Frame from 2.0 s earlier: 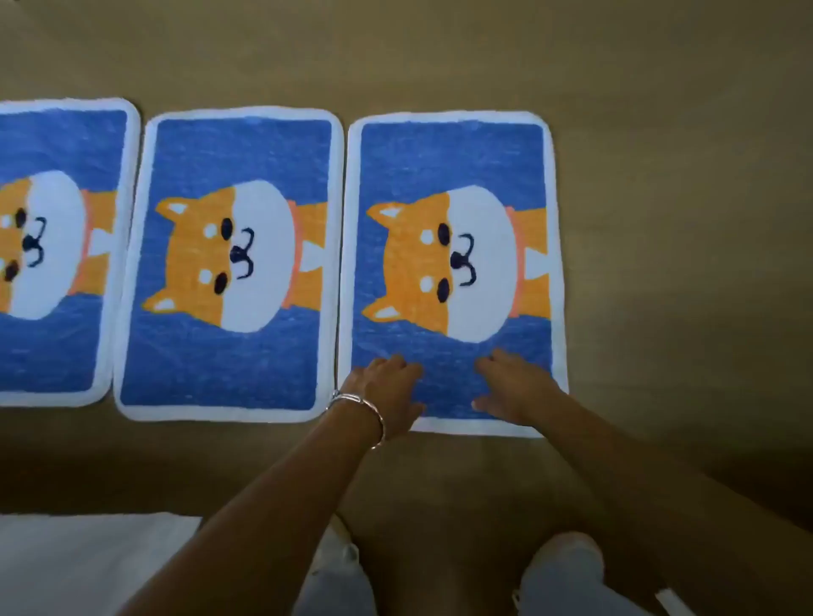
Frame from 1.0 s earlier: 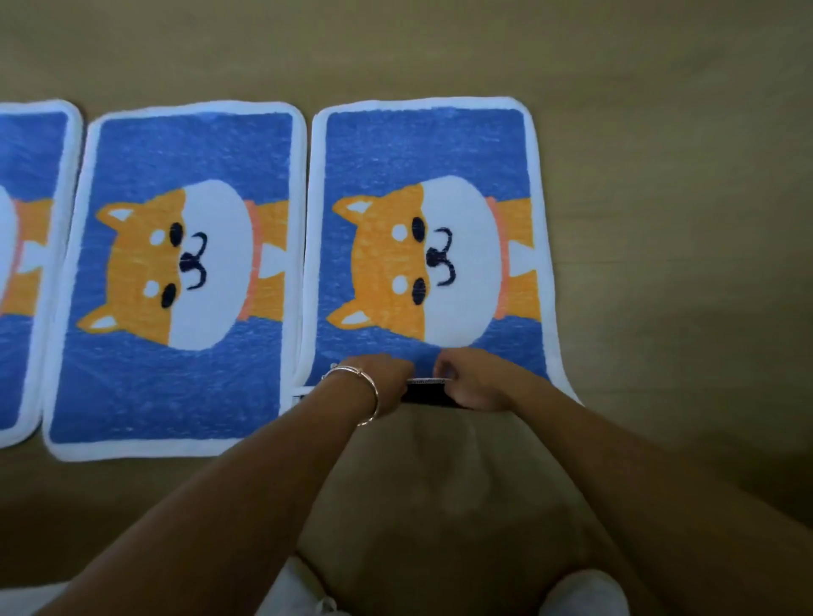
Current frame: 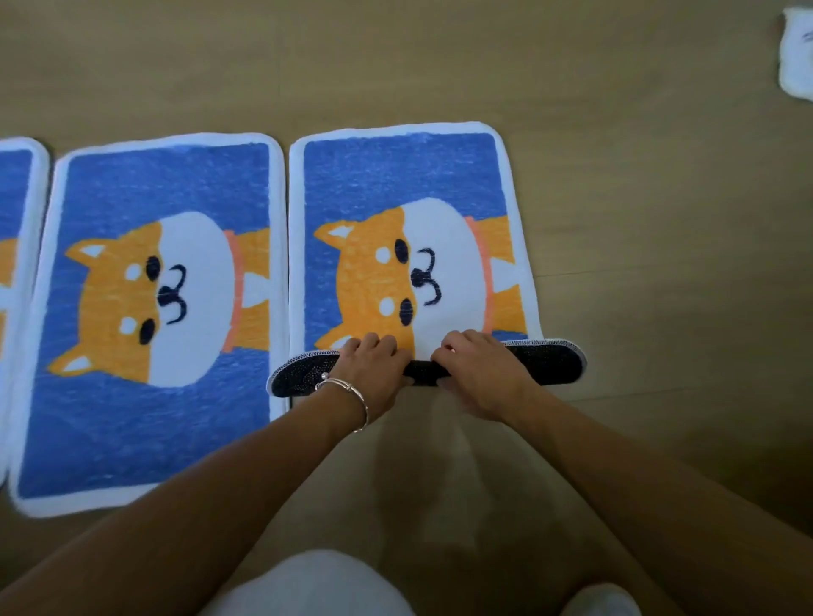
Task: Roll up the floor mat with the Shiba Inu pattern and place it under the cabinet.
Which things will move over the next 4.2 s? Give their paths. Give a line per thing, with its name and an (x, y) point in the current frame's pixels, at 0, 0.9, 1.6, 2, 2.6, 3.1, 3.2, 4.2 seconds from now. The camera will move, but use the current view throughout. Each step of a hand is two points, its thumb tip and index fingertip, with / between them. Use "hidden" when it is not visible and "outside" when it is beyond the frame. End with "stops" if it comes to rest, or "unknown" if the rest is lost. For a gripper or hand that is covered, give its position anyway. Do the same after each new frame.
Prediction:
blue Shiba Inu floor mat: (409, 260) (408, 272) (416, 289) (418, 303) (428, 325) (426, 330) (426, 332) (429, 338)
left hand: (409, 369)/(405, 350) (405, 374)/(403, 363) (386, 428)/(403, 396) (408, 413)/(414, 396) (401, 442)/(403, 432) (380, 460)/(399, 434) (365, 481)/(394, 445) (383, 457)/(404, 427)
right hand: (433, 372)/(432, 352) (432, 396)/(432, 367) (437, 403)/(439, 399) (444, 421)/(441, 413) (442, 445)/(436, 430) (446, 450)/(440, 430) (449, 460)/(445, 438) (455, 466)/(450, 435)

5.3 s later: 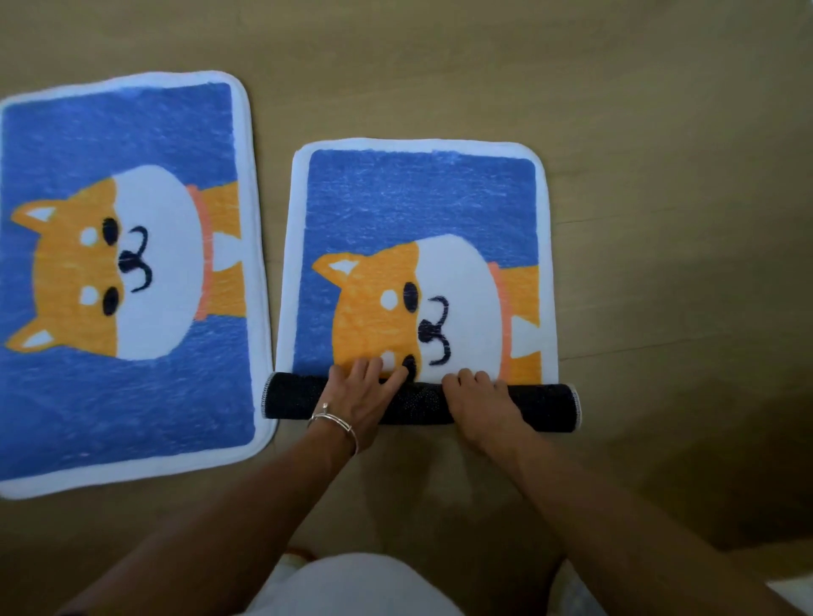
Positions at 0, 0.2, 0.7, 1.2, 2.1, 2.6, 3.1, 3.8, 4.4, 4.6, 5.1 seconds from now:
blue Shiba Inu floor mat: (419, 290) (419, 286) (415, 287) (417, 304) (415, 305) (413, 309) (420, 324) (425, 342) (424, 339) (425, 336) (427, 345)
left hand: (369, 420)/(399, 362) (373, 405)/(397, 355) (378, 412)/(399, 365) (395, 426)/(398, 383) (406, 423)/(409, 381) (403, 414)/(416, 368) (407, 434)/(422, 371) (410, 430)/(416, 385) (388, 429)/(411, 373) (408, 406)/(423, 353) (415, 409)/(412, 369)
right hand: (465, 408)/(452, 381) (465, 404)/(445, 357) (470, 401)/(449, 362) (460, 416)/(448, 371) (463, 414)/(447, 373) (457, 410)/(443, 375) (447, 419)/(440, 377) (446, 433)/(437, 382) (442, 422)/(433, 368) (453, 428)/(443, 363) (452, 412)/(449, 366)

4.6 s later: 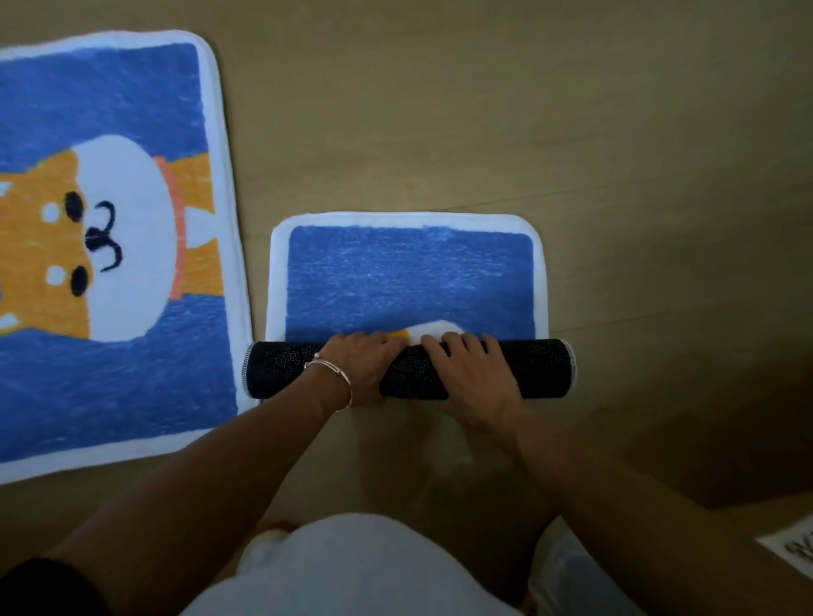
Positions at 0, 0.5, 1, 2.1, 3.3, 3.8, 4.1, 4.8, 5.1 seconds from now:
blue Shiba Inu floor mat: (409, 312) (411, 321) (416, 329) (418, 347) (420, 356) (416, 356) (493, 6) hidden hidden
left hand: (392, 383)/(407, 329) (399, 385)/(397, 346) (408, 375)/(410, 317) (408, 380)/(420, 307) (413, 390)/(405, 321) (390, 386)/(389, 324) (448, 78)/outside unknown
right hand: (439, 403)/(428, 339) (437, 388)/(434, 341) (439, 369)/(431, 318) (446, 384)/(447, 337) (438, 398)/(435, 330) (441, 384)/(440, 324) (534, 78)/outside unknown

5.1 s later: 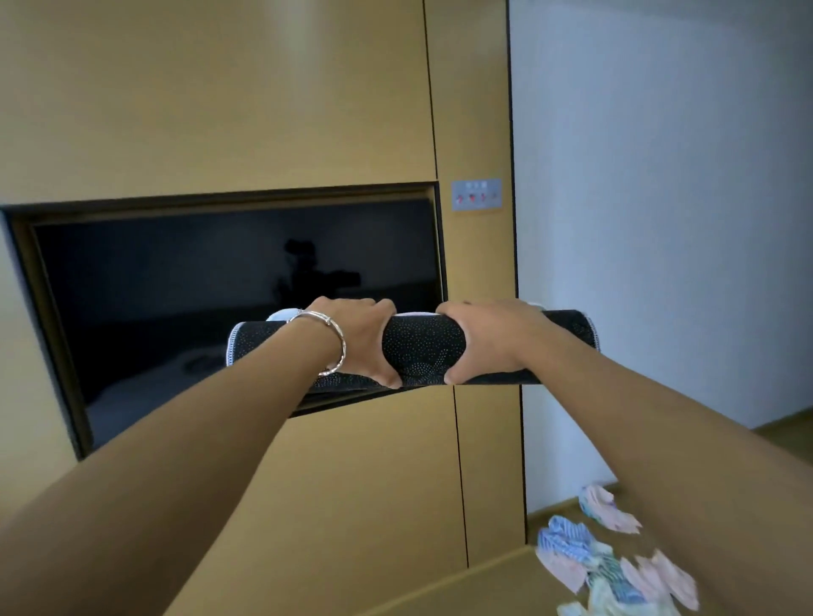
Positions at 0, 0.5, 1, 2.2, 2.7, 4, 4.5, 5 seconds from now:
blue Shiba Inu floor mat: (417, 351) (474, 346) (480, 348) (429, 306) (460, 392) (486, 456) (487, 501) (503, 540)
left hand: (405, 383)/(392, 326) (463, 383)/(460, 306) (485, 375)/(468, 330) (417, 286)/(397, 311) (437, 385)/(433, 411) (470, 463)/(465, 481) (468, 503)/(464, 524) (494, 574)/(492, 538)
right hand: (442, 376)/(432, 319) (496, 370)/(485, 315) (483, 374)/(479, 328) (450, 333)/(436, 291) (484, 409)/(458, 387) (516, 483)/(499, 450) (513, 518)/(494, 497) (526, 553)/(507, 535)

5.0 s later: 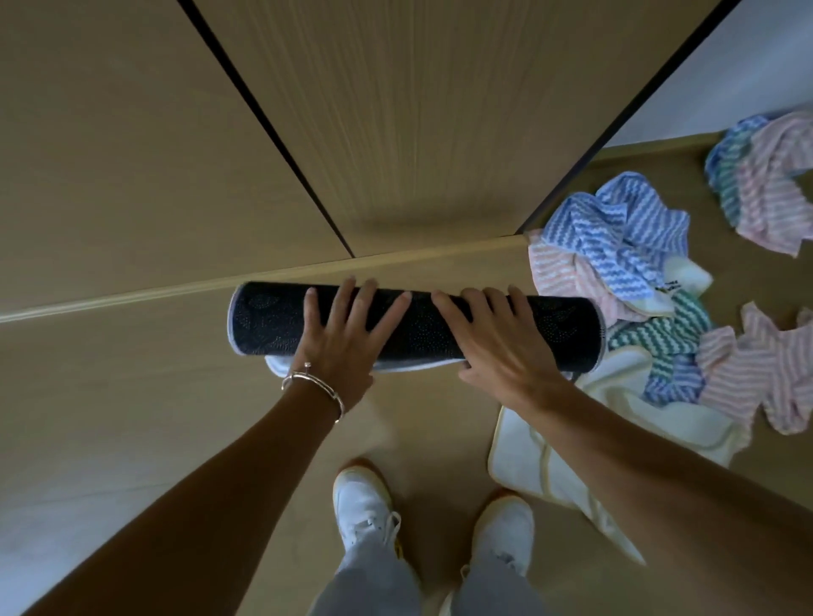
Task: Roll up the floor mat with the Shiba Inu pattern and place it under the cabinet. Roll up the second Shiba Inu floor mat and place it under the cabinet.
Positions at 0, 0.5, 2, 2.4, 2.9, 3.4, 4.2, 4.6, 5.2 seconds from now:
blue Shiba Inu floor mat: (417, 328) (420, 311) (433, 290) (433, 290) hidden hidden hidden hidden hidden
left hand: (362, 386)/(393, 295) (387, 332)/(410, 283) outside unknown
right hand: (481, 357)/(450, 292) (471, 325)/(457, 292) (431, 17)/outside unknown

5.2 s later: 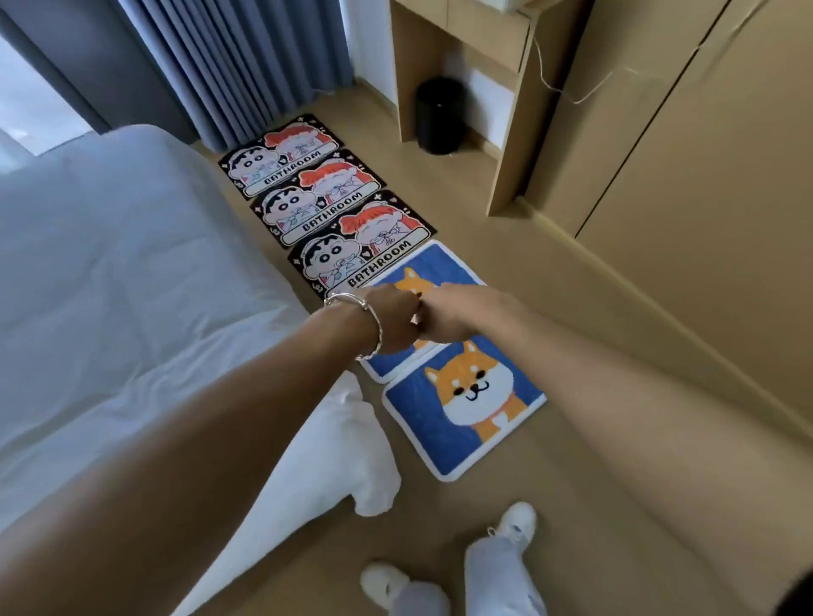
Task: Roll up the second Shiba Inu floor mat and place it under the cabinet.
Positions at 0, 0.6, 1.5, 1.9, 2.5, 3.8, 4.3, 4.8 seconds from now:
blue Shiba Inu floor mat: (467, 396) (467, 396) (467, 396) (480, 383) (493, 376) (495, 393) stops
left hand: (411, 319)/(405, 316) (445, 344)/(451, 339) (444, 417)/(442, 415) (414, 446)/(417, 441) (430, 444)/(438, 435) (464, 449)/(463, 446) (453, 456)/(451, 448) (462, 454)/(454, 446)
right hand: (410, 327)/(427, 335) (452, 343)/(466, 346) (451, 421)/(457, 426) (429, 456)/(437, 452) (460, 460)/(459, 455) (476, 474)/(480, 473) (479, 461)/(481, 470) (478, 464)/(482, 473)

